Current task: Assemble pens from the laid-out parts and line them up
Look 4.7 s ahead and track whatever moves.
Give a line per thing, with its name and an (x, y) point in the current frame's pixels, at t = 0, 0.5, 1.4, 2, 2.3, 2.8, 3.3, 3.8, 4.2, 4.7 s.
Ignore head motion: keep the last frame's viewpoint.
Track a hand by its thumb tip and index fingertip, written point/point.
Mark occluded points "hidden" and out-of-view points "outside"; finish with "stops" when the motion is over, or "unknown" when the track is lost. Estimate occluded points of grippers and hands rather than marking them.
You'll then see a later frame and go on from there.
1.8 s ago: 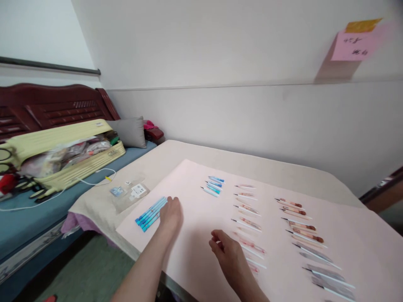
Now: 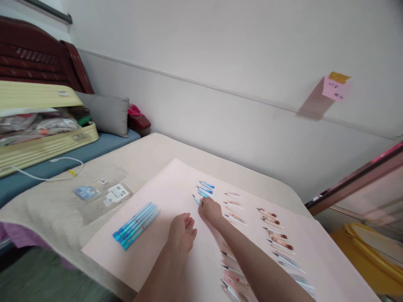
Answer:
pale turquoise pen grip: (198, 202) (190, 213) (194, 216) (197, 216) (196, 216) (210, 228) (202, 222) (191, 212) (190, 211) (188, 210)
white pen refill: (199, 200) (192, 213) (212, 228) (211, 235) (209, 233) (215, 235) (208, 228) (197, 216) stops
turquoise pen barrel: (204, 194) (204, 194) (204, 194) (204, 194) (204, 194) (204, 194) (204, 194) (204, 194) (204, 196) (200, 208)
right hand: (204, 206)/(202, 205) (196, 220)/(197, 219) (219, 242)/(216, 244) (221, 249)/(218, 255) (220, 249)/(217, 254) (221, 241)/(223, 245) (218, 228)/(219, 234) (208, 199)/(207, 198) (207, 199)/(207, 200) (202, 205)/(202, 204)

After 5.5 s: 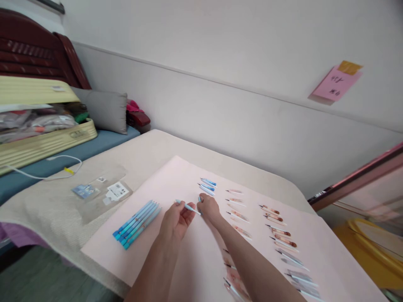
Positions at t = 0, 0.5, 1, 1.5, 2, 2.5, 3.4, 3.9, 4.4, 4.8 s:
pale turquoise pen grip: (186, 206) (187, 206) (186, 205) (186, 205) (186, 205) (186, 204) (200, 212) (214, 221) (227, 227) (232, 228)
white pen refill: (193, 211) (193, 210) (192, 209) (192, 209) (192, 209) (192, 209) (207, 222) hidden hidden hidden
turquoise pen barrel: (201, 200) (205, 206) (207, 210) (203, 209) (202, 209) (202, 209) (222, 248) (225, 248) (232, 249) (234, 253)
left hand: (185, 202)/(183, 202) (185, 202)/(183, 202) (184, 201)/(182, 202) (184, 201)/(183, 201) (184, 201)/(183, 202) (184, 200)/(182, 201) (200, 205)/(198, 207) (216, 215)/(213, 216) (228, 223)/(228, 225) (236, 230)/(236, 229)
right hand: (203, 204)/(200, 202) (205, 203)/(203, 197) (207, 207)/(203, 200) (202, 206)/(202, 198) (201, 205)/(200, 198) (202, 205)/(199, 198) (222, 241)/(215, 235) (226, 244)/(220, 241) (235, 239)/(231, 242) (237, 238)/(237, 253)

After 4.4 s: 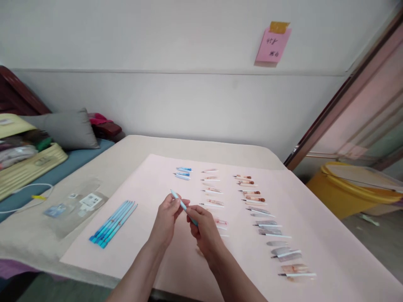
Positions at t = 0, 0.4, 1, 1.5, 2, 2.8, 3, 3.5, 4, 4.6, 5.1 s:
pale turquoise pen grip: (180, 201) (181, 200) (177, 204) (175, 204) (177, 203) (177, 205) (176, 206) (178, 206) (176, 206) stops
turquoise pen barrel: (193, 219) (193, 221) (188, 222) (184, 215) (185, 215) (187, 224) (186, 222) (185, 224) (185, 224) (186, 226) (188, 231)
left hand: (179, 198)/(182, 200) (183, 201)/(186, 201) (178, 201)/(181, 203) (177, 201)/(178, 206) (178, 201)/(181, 204) (179, 203)/(183, 206) (180, 203)/(182, 206) (181, 204)/(184, 207) (180, 203)/(183, 208) (180, 204)/(182, 209) (178, 203)/(179, 209)
right hand: (188, 209)/(188, 212) (189, 207)/(191, 220) (187, 210)/(181, 220) (184, 212)/(182, 220) (185, 211)/(183, 219) (187, 210)/(182, 221) (186, 211)/(181, 221) (187, 211)/(184, 223) (186, 210)/(182, 222) stops

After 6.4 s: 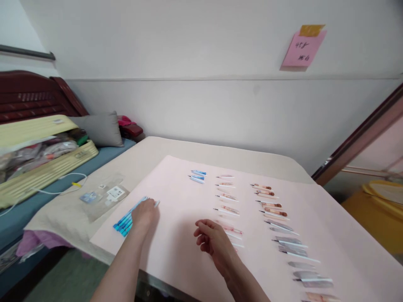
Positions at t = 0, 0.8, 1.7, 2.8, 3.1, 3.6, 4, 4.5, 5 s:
pale turquoise pen grip: (155, 206) (144, 218) (153, 207) stops
pale blue pen grip: (197, 180) (197, 180) (197, 180) (192, 181) (187, 187) (183, 197) (183, 201) (178, 199) (178, 199)
white pen refill: (196, 179) (196, 179) (196, 179) (192, 180) (189, 186) (186, 194) (185, 196) (191, 200) (191, 209)
left hand: (157, 206)/(157, 209) (160, 213)/(163, 211) (188, 220)/(188, 217) (194, 211)/(194, 212) (178, 195)/(179, 196) (175, 198)/(176, 201) (178, 200)/(179, 201) (178, 195)/(177, 196) (178, 196)/(178, 196)
right hand: (198, 223)/(197, 226) (198, 223)/(197, 225) (201, 221)/(200, 225) (197, 185)/(198, 187) (196, 192)/(194, 193) (192, 201)/(189, 198) (192, 206)/(188, 203) (196, 213)/(193, 208) (197, 222)/(194, 216)

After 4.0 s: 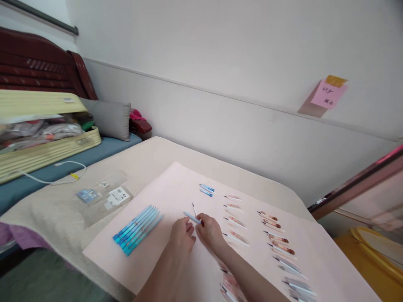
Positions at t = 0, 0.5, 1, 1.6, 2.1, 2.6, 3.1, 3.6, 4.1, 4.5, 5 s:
pale blue pen grip: (192, 218) (190, 217) (191, 217) (197, 224) (204, 227) (206, 228) (195, 220) (184, 212) (186, 212) (195, 217) (208, 226)
white pen refill: (195, 213) (206, 222) (208, 234) (211, 228) (212, 228) (212, 228) (206, 229) (201, 230) (203, 234) (205, 233) (213, 235)
left hand: (189, 216)/(190, 218) (191, 212)/(190, 213) (191, 213)/(190, 213) (197, 219)/(196, 219) (203, 222)/(201, 221) (207, 224)/(205, 224) (194, 215)/(192, 214) (182, 208)/(180, 207) (184, 207)/(183, 206) (195, 211)/(194, 211) (209, 221)/(209, 224)
right hand: (202, 226)/(197, 222) (212, 239)/(207, 231) (214, 251)/(210, 242) (220, 238)/(213, 232) (214, 241)/(210, 240) (213, 237)/(214, 241) (210, 239)/(209, 239) (210, 244)/(208, 250) (212, 248)/(211, 254) (214, 245)/(213, 251) (215, 238)/(217, 243)

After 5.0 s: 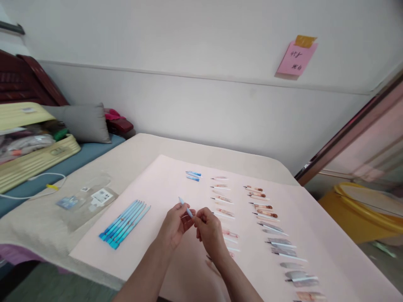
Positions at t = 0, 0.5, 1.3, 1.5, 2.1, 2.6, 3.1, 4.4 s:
pale blue pen grip: (186, 208) (183, 208) (176, 202) (170, 198) (167, 195) (167, 197) (164, 194) (163, 194)
white pen refill: (191, 215) (188, 215) (183, 207) (177, 201) (174, 198) (174, 200) (171, 197) (170, 196)
blue pen barrel: (193, 178) (193, 178) (193, 178) (193, 178) (189, 179) (193, 186) (188, 183) (189, 190)
left hand: (188, 203)/(189, 206) (184, 202)/(184, 206) (176, 199)/(175, 200) (170, 195)/(169, 195) (166, 192)/(166, 193) (166, 193)/(165, 194) (163, 190)/(163, 192) (161, 190)/(161, 191)
right hand: (196, 217)/(197, 222) (192, 218)/(194, 223) (197, 200)/(197, 208) (199, 185)/(198, 185) (190, 180)/(191, 181) (194, 185)/(193, 189) (188, 181)/(187, 178) (187, 188)/(186, 182)

